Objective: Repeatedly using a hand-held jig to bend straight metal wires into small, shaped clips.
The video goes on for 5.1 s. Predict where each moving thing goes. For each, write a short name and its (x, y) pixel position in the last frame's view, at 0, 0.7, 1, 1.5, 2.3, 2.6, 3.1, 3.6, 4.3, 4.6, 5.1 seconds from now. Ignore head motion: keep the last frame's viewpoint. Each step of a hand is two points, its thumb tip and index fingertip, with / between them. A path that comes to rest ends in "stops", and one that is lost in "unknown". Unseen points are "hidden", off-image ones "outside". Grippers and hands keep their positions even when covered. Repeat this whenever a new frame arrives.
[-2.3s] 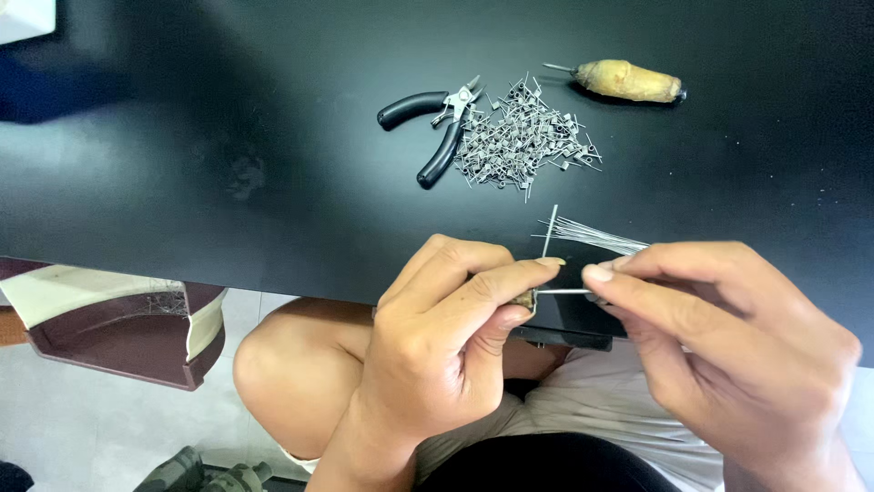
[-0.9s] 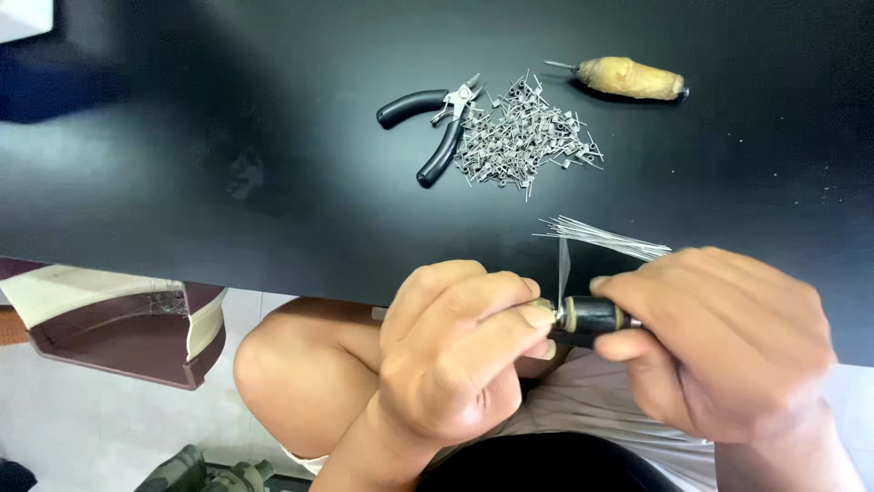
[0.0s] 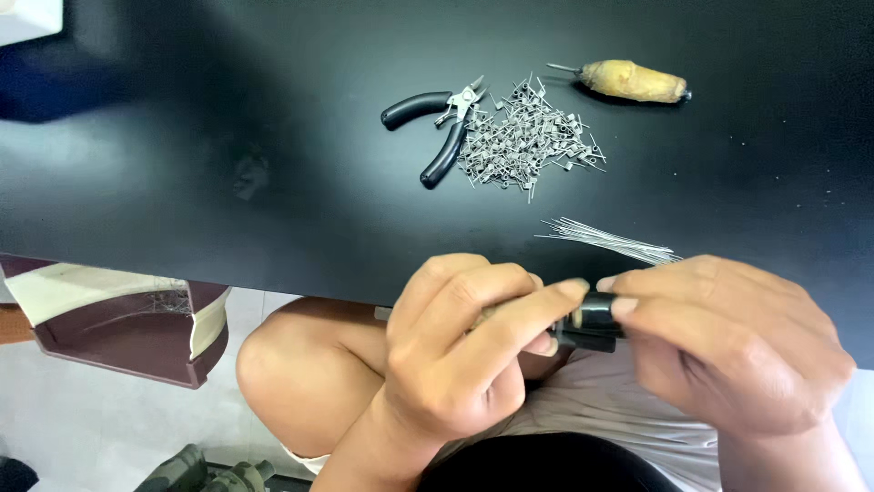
wooden-handled jig with metal pin: (489, 320) (537, 295) (490, 254) (449, 219) (516, 338) (513, 342) (510, 301) (516, 300) (520, 322) (486, 314) (488, 309)
black cylindrical winding tool: (598, 312) (591, 296) (629, 240) hidden hidden hidden (640, 289) (594, 294) (599, 326) (585, 313) (584, 305)
thin metal wire: hidden (564, 289) (528, 242) hidden hidden hidden hidden hidden hidden hidden hidden
thin metal wire: hidden hidden hidden hidden (560, 358) (547, 367) (548, 235) (542, 244) (549, 281) hidden hidden
left hand: (526, 291)/(574, 286) (542, 312)/(527, 339) (500, 260)/(490, 225) (450, 213)/(450, 191) (519, 352)/(577, 282) (521, 351)/(570, 285) (496, 282)/(543, 268) (511, 294)/(542, 271) (539, 314)/(565, 319) (511, 294)/(567, 281) (510, 288)/(565, 276)
right hand: (634, 278)/(622, 309) (621, 281)/(614, 337) (618, 246)/(593, 224) (603, 217)/(614, 251) (567, 331)/(566, 348) (574, 344)/(563, 359) (610, 306)/(619, 272) (632, 289)/(595, 302) (631, 344)/(606, 321) (611, 301)/(605, 313) (581, 306)/(606, 310)

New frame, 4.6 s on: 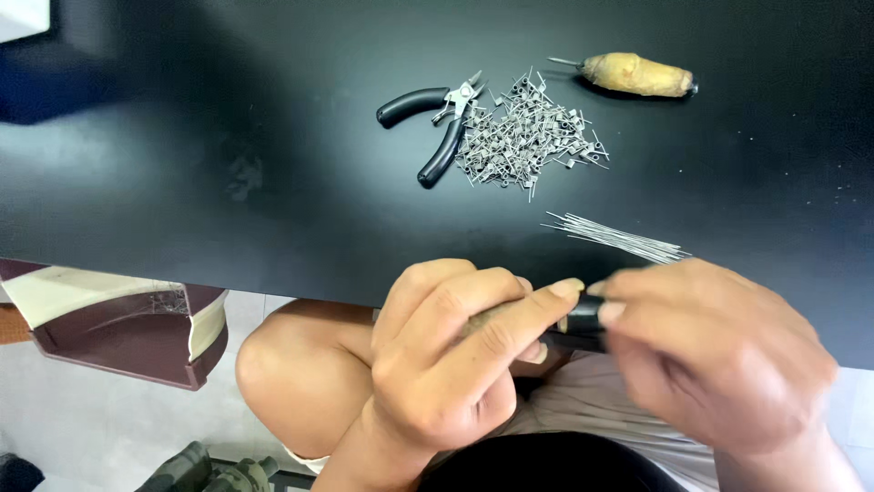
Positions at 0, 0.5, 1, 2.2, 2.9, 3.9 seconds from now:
wooden-handled jig with metal pin: (485, 321) (487, 315) (489, 312) (479, 246) (490, 310) (527, 351)
black cylindrical winding tool: (587, 316) (586, 308) (585, 304) (675, 235) hidden hidden
thin metal wire: hidden hidden hidden hidden (570, 277) (554, 368)
left hand: (510, 301)/(569, 286) (509, 294)/(567, 281) (503, 297)/(569, 279) (496, 244)/(486, 235) (489, 314)/(531, 258) (528, 370)/(575, 323)
right hand: (615, 303)/(608, 315) (583, 309)/(609, 313) (573, 322)/(606, 296) (644, 244)/(652, 234) (598, 262)/(592, 281) (601, 336)/(577, 357)

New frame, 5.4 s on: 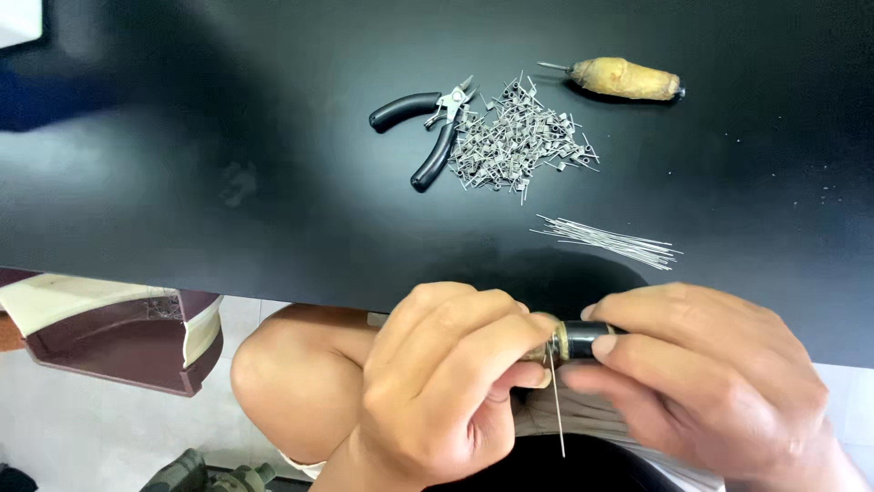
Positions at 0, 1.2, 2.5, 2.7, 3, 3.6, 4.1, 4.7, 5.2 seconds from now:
wooden-handled jig with metal pin: (538, 348) (531, 328) (487, 262) (457, 209) (447, 253) (504, 349) (500, 350) (516, 314) (525, 334)
black cylindrical winding tool: (587, 339) (593, 326) (628, 248) hidden hidden hidden hidden (597, 308) (564, 326)
thin metal wire: (559, 403) (556, 292) (526, 245) hidden hidden hidden hidden hidden hidden
thin metal wire: hidden hidden hidden hidden hidden (547, 374) (533, 382) (541, 252) (548, 278)
left hand: (519, 345)/(539, 335) (522, 323)/(526, 340) (500, 271)/(490, 226) (482, 217)/(455, 203) (449, 251)/(466, 207) (512, 355)/(565, 291) (511, 366)/(558, 302) (505, 297)/(544, 278) (517, 335)/(553, 303)
right hand: (569, 372)/(611, 341) (613, 351)/(598, 306) (614, 261)/(583, 234) (584, 244)/(615, 191) (596, 215)/(610, 238) (559, 354)/(552, 363) (558, 345)/(549, 360) (607, 301)/(581, 288) (599, 361)/(566, 336)

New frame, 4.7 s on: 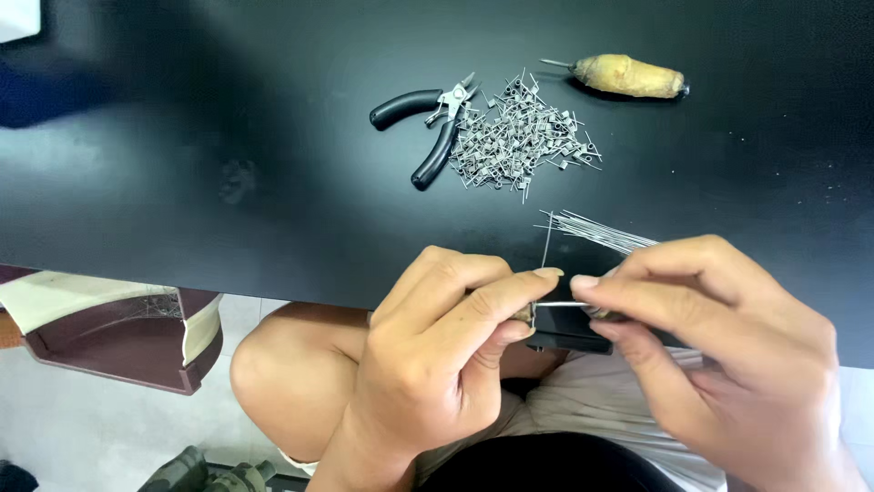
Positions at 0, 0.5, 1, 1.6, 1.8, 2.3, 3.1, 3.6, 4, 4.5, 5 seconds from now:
wooden-handled jig with metal pin: (519, 314) (529, 335) (516, 345) (506, 334) (543, 339) (539, 332) (537, 295) (446, 213) (456, 272) (506, 350) (511, 351)
black cylindrical winding tool: (601, 307) (567, 326) (612, 336) (599, 327) (589, 322) (588, 317) (594, 290) hidden hidden hidden hidden
thin metal wire: (545, 251) (551, 278) (551, 303) (551, 331) (551, 340) (552, 345) (559, 292) hidden hidden hidden hidden
left hand: (508, 297)/(548, 278) (520, 336)/(556, 303) (546, 342)/(580, 324) (535, 323)/(578, 300) (526, 311)/(564, 300) (521, 303)/(558, 297) (512, 308)/(537, 305) (464, 214)/(444, 208) (465, 270)/(489, 224) (511, 358)/(570, 287) (520, 374)/(571, 308)
right hand: (610, 301)/(585, 288) (603, 362)/(569, 336) (632, 360)/(614, 342) (635, 335)/(625, 356) (623, 289)/(612, 324) (625, 281)/(606, 319) (599, 282)/(564, 274) (577, 234)/(600, 216) (630, 227)/(619, 237) (559, 349)/(565, 367) (569, 365)/(558, 364)

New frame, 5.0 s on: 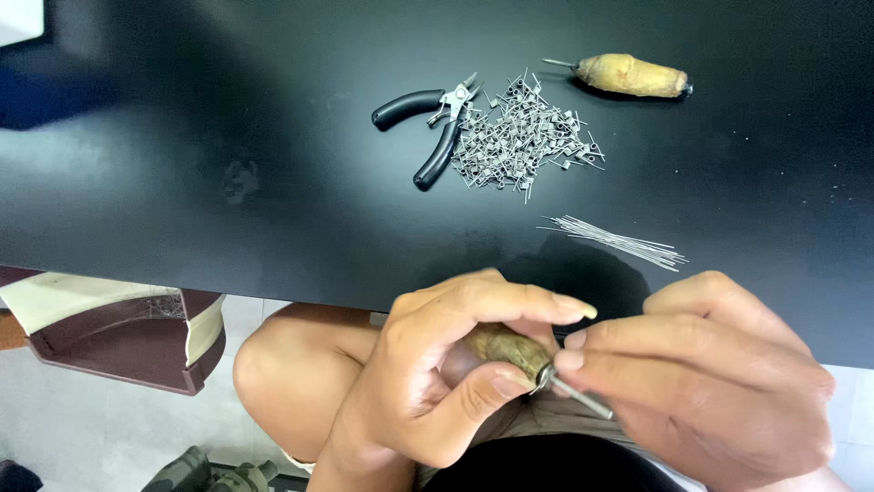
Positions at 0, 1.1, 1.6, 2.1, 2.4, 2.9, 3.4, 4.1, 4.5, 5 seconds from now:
wooden-handled jig with metal pin: (512, 351) (513, 329) (538, 333) (545, 345) (502, 335) (502, 328) (510, 327) (497, 283) (455, 208) (460, 272)
black cylindrical winding tool: hidden (553, 330) (584, 332) (589, 327) (599, 330) (598, 325) (600, 322) (601, 270) hidden hidden
thin metal wire: (542, 380) (546, 281) (570, 398) (560, 388) hidden hidden hidden (539, 269) hidden hidden
left hand: (521, 374)/(572, 308) (516, 333)/(546, 306) (517, 327)/(530, 334) (520, 317)/(556, 315) (523, 346)/(578, 303) (527, 323)/(577, 294) (518, 325)/(581, 298) (512, 294)/(499, 262) (473, 212)/(454, 207) (472, 272)/(488, 224)
right hand: (570, 366)/(559, 365) (619, 334)/(580, 332) (630, 296)/(606, 325) (621, 308)/(614, 318) (628, 353)/(587, 309) (630, 341)/(591, 321) (635, 293)/(648, 369) (598, 281)/(563, 239) (600, 227)/(607, 233) (606, 211)/(619, 240)

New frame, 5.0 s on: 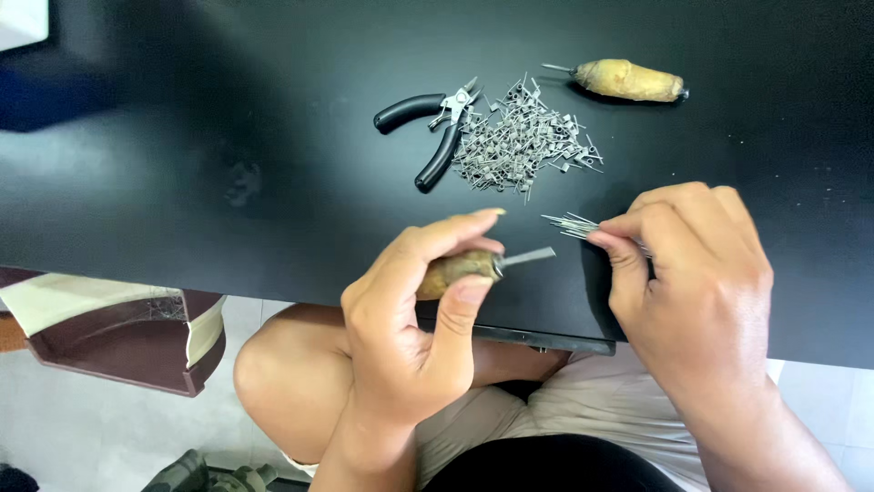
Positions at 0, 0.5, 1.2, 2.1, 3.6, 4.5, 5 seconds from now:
wooden-handled jig with metal pin: (462, 271) (509, 337) (526, 356) (509, 312) (515, 338) (512, 319) (540, 311)
black cylindrical winding tool: hidden hidden hidden (591, 316) (606, 337) (597, 319) (592, 307)
thin metal wire: hidden (572, 354) (557, 375) (533, 268) hidden (553, 294) (566, 301)
left hand: (473, 270)/(489, 224) (519, 347)/(561, 275) (530, 369)/(581, 327) (505, 310)/(535, 287) (542, 325)/(586, 312) (538, 308)/(564, 300) (533, 309)/(518, 352)
right hand: (604, 211)/(617, 241) (589, 334)/(577, 340) (598, 354)/(577, 375) (626, 325)/(585, 326) (643, 321)/(637, 374) (625, 321)/(620, 326) (621, 294)/(620, 347)

